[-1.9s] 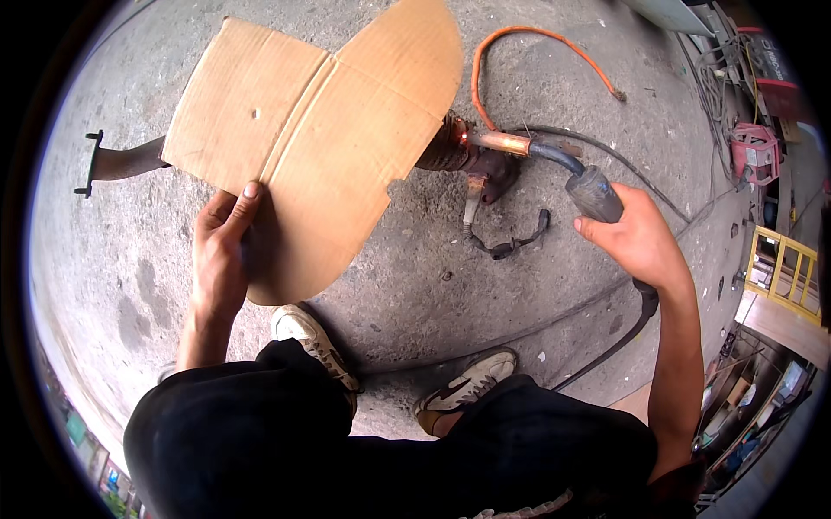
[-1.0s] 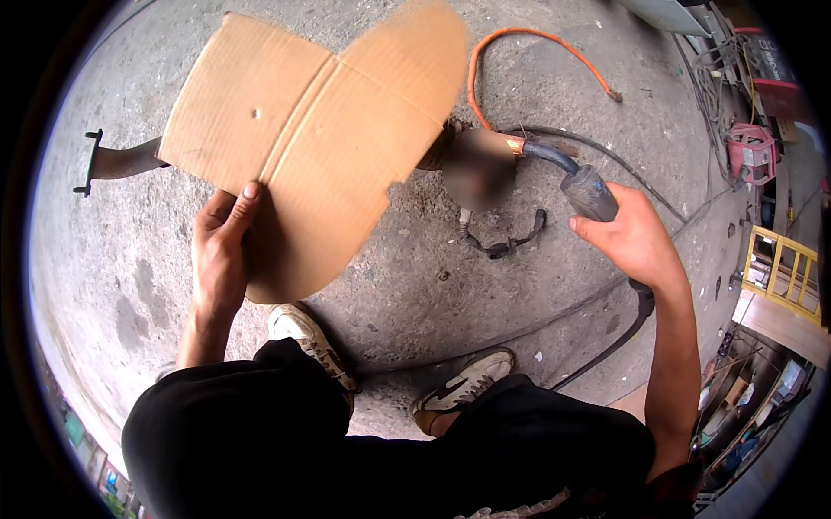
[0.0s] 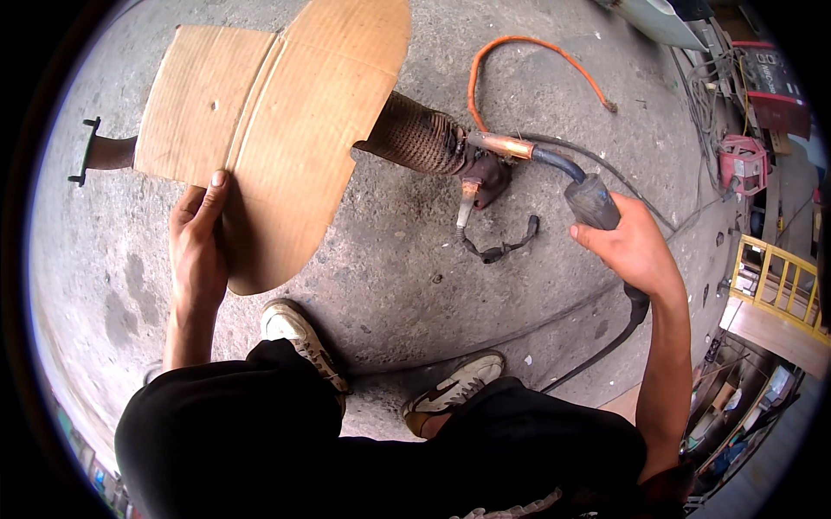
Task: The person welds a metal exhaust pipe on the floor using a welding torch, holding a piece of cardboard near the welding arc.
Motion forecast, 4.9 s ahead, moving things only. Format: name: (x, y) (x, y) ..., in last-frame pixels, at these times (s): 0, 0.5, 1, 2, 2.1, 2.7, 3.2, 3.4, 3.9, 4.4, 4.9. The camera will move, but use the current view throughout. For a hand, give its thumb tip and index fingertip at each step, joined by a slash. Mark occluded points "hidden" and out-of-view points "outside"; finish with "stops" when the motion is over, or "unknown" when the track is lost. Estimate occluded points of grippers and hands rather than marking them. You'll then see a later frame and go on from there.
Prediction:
brown cardboard piece: (275, 127) (227, 111) (265, 118) (318, 136) (323, 139) (281, 126) (246, 128) (243, 126) (252, 113) (268, 125) (266, 127)
welding torch with copper nozzle: (583, 188) (592, 194) (590, 189) (588, 186) (589, 187) (587, 189) (569, 195) (569, 197) (570, 203) (567, 203) (578, 201)
left hand: (216, 169)/(236, 176) (182, 148)/(200, 154) (210, 149)/(233, 156) (260, 170)/(263, 205) (263, 173)/(266, 207) (220, 169)/(243, 167) (196, 175)/(213, 182) (193, 173)/(212, 180) (198, 166)/(219, 162) (214, 177)/(234, 181) (218, 185)/(228, 175)
right hand: (577, 231)/(591, 225) (597, 244)/(607, 236) (595, 239)/(605, 232) (591, 237)/(605, 231) (590, 237)/(605, 230) (587, 239)/(600, 228) (567, 236)/(575, 221) (566, 235)/(575, 221) (567, 239)/(577, 223) (567, 241)/(577, 226) (577, 243)/(590, 228)

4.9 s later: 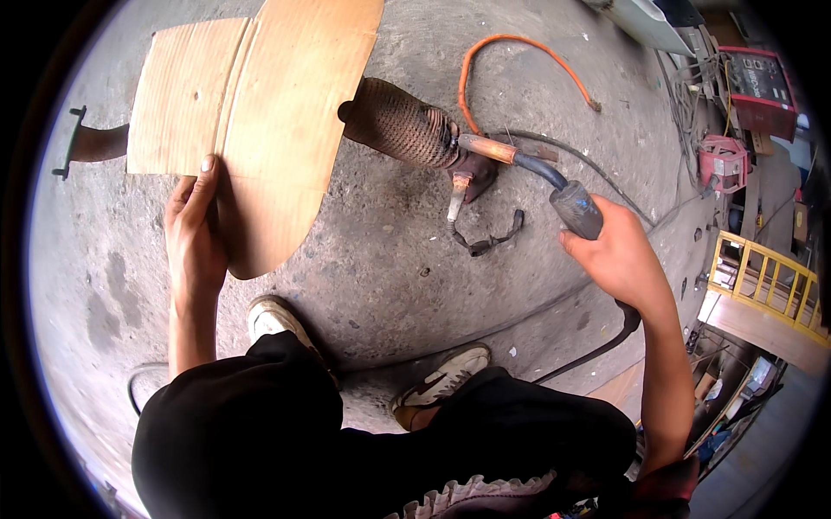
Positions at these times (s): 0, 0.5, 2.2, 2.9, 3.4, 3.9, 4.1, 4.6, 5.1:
brown cardboard piece: (257, 117) (278, 113) (303, 126) (285, 121) (306, 130) (331, 137) (309, 129) (306, 132) (243, 122)
welding torch with copper nozzle: (567, 196) (576, 184) (571, 197) (573, 196) (571, 194) (571, 193) (575, 191) (573, 192) (588, 199)
left hand: (206, 177)/(216, 167) (227, 153)/(248, 163) (244, 163)/(265, 166) (231, 164)/(251, 168) (251, 171)/(267, 182) (263, 180)/(276, 194) (248, 170)/(267, 172) (245, 168)/(265, 166) (192, 168)/(214, 170)
right hand: (568, 236)/(579, 222) (586, 229)/(596, 216) (574, 237)/(587, 226) (572, 235)/(584, 225) (569, 235)/(585, 225) (571, 234)/(585, 223) (573, 231)/(586, 222) stops

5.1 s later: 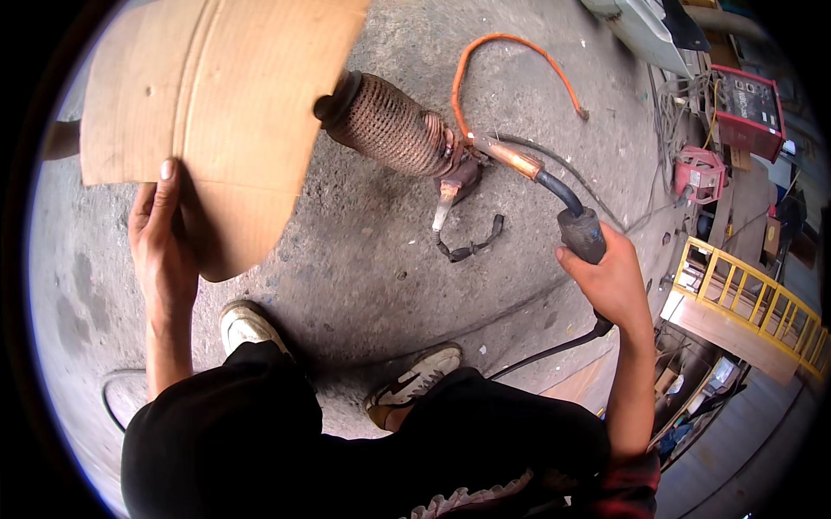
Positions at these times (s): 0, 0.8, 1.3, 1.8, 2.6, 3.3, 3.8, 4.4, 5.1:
brown cardboard piece: (218, 114) (179, 106) (184, 113) (204, 111) (327, 133) (279, 110) (309, 125) (290, 119) (310, 129)
welding torch with copper nozzle: (576, 219) (568, 239) (572, 236) (570, 235) (564, 229) (570, 227) stops
left hand: (160, 169)/(184, 169) (119, 188)/(126, 155) (112, 193)/(123, 160) (130, 173)/(146, 152) (247, 182)/(256, 178) (196, 155)/(213, 165) (230, 175)/(241, 173) (211, 170)/(226, 166) (227, 186)/(236, 187)
right hand: (564, 251)/(572, 238) (556, 265)/(566, 249) (560, 265)/(569, 246) (561, 264)/(571, 250) (561, 263)/(579, 254) (564, 261)/(581, 250) stops

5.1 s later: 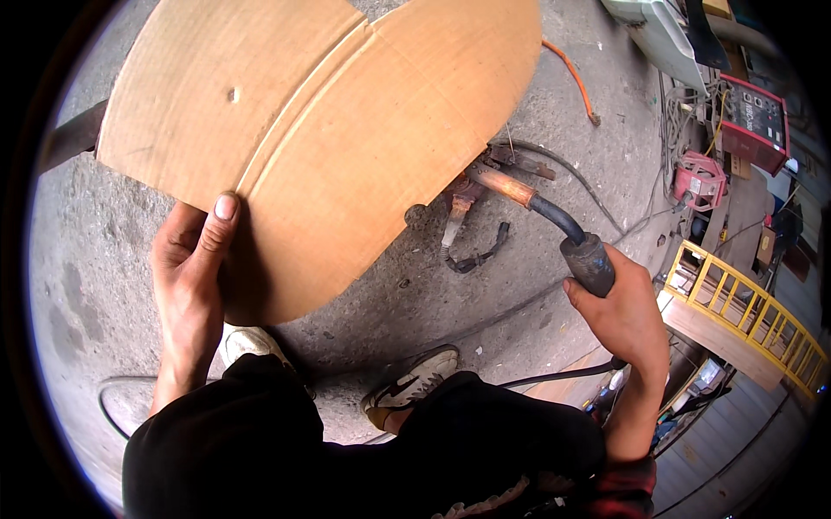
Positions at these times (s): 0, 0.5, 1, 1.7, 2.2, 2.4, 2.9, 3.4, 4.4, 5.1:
brown cardboard piece: (314, 136) (313, 136) (307, 135) (320, 141) (268, 128) (272, 127) (276, 127) (189, 253) (340, 281) (340, 281)
welding torch with copper nozzle: (580, 247) (587, 246) (584, 246) (580, 243) (584, 245) (583, 244) (586, 242) (569, 253) (558, 252) (564, 257)
rusty exhaust pipe with braided section: (464, 188) (464, 188) (464, 188) (464, 188) (464, 188) (464, 188) (464, 188) (464, 188) (426, 143) (359, 219)
left hand: (222, 206)/(232, 201) (220, 194)/(236, 188) (215, 194)/(228, 185) (226, 198)/(239, 186) (176, 186)/(194, 176) (181, 189)/(198, 180) (184, 189)/(201, 176) (129, 289)/(137, 267) (227, 102)/(290, 7) (201, 224)/(213, 141)
right hand: (571, 281)/(587, 270) (575, 282)/(587, 263) (575, 282)/(587, 266) (571, 279)/(585, 265) (575, 281)/(587, 267) (574, 280)/(586, 269) (572, 276)/(583, 261) (564, 275)/(568, 263) (558, 271)/(568, 262) (407, 262)/(412, 269)

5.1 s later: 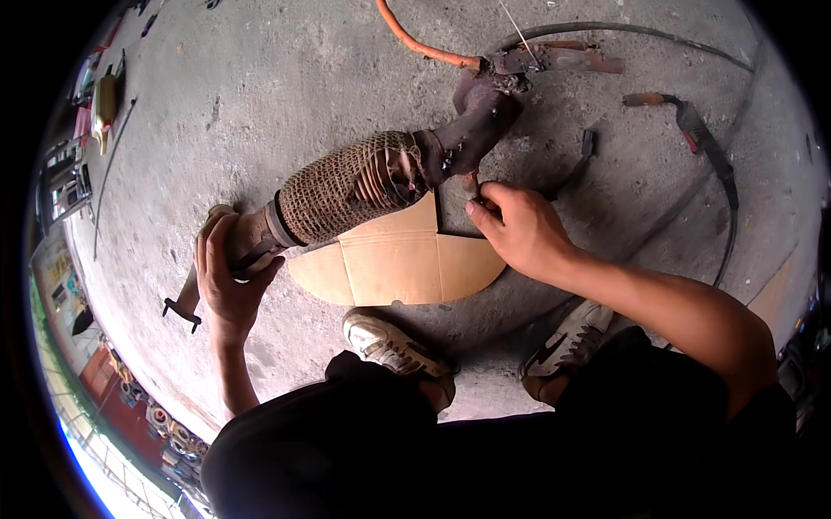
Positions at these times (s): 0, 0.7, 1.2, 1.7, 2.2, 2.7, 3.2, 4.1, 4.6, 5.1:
welding torch with copper nozzle: (687, 119) (687, 119) (687, 119) (687, 119) (687, 119) (689, 120) (687, 120) (684, 119) (691, 125) (671, 128)
rusty exhaust pipe with braided section: (312, 205) (312, 206) (314, 207) (324, 214) (318, 215) (321, 214) (310, 208) (341, 129) (315, 90) (311, 94)
left hand: (272, 258)/(234, 213) (271, 260)/(232, 213) (273, 260)/(236, 211) (283, 271)/(251, 214) (277, 275)/(248, 212) (291, 256)/(272, 195) (289, 238)/(273, 195) (324, 173)/(296, 136) (294, 145)/(276, 105) (283, 153)/(242, 107)
right hand: (473, 208)/(491, 213) (477, 209)/(492, 208) (495, 204)/(502, 194) (636, 188)/(634, 179) (721, 157)/(722, 139) (720, 175)/(725, 150) (715, 171)/(722, 150) (712, 163)/(719, 149) (709, 166)/(715, 139) (699, 190)/(707, 170)

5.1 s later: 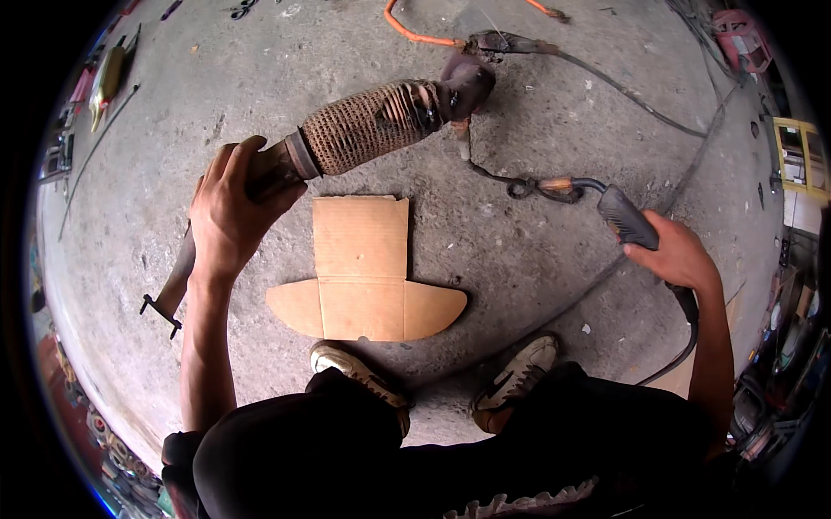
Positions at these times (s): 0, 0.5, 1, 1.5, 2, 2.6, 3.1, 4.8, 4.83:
brown cardboard piece: (364, 278) (364, 278) (364, 278) (364, 278) (364, 278) (364, 278) (379, 315) (179, 154) (178, 153)
welding torch with copper nozzle: (614, 202) (630, 165) (636, 167) (647, 146) (600, 160) (590, 172) (593, 169) (530, 95) (530, 94)
rusty exhaust pipe with braided section: (325, 141) (331, 156) (359, 188) (325, 125) (317, 105) stops
left hand: (291, 189)/(264, 138) (291, 212)/(272, 157) (319, 248)/(302, 193) (278, 184)/(254, 124) (260, 172)/(224, 111) (355, 288)/(313, 246) (353, 304)/(351, 292) (157, 215)/(176, 204) (160, 212)/(180, 199)
right hand: (635, 250)/(645, 233) (641, 213)/(648, 199) (642, 205)/(652, 196) (644, 202)/(639, 183) (608, 223)/(601, 195) (593, 229)/(592, 215) (599, 223)/(594, 209) (599, 207)/(615, 184) (596, 203)/(613, 182)

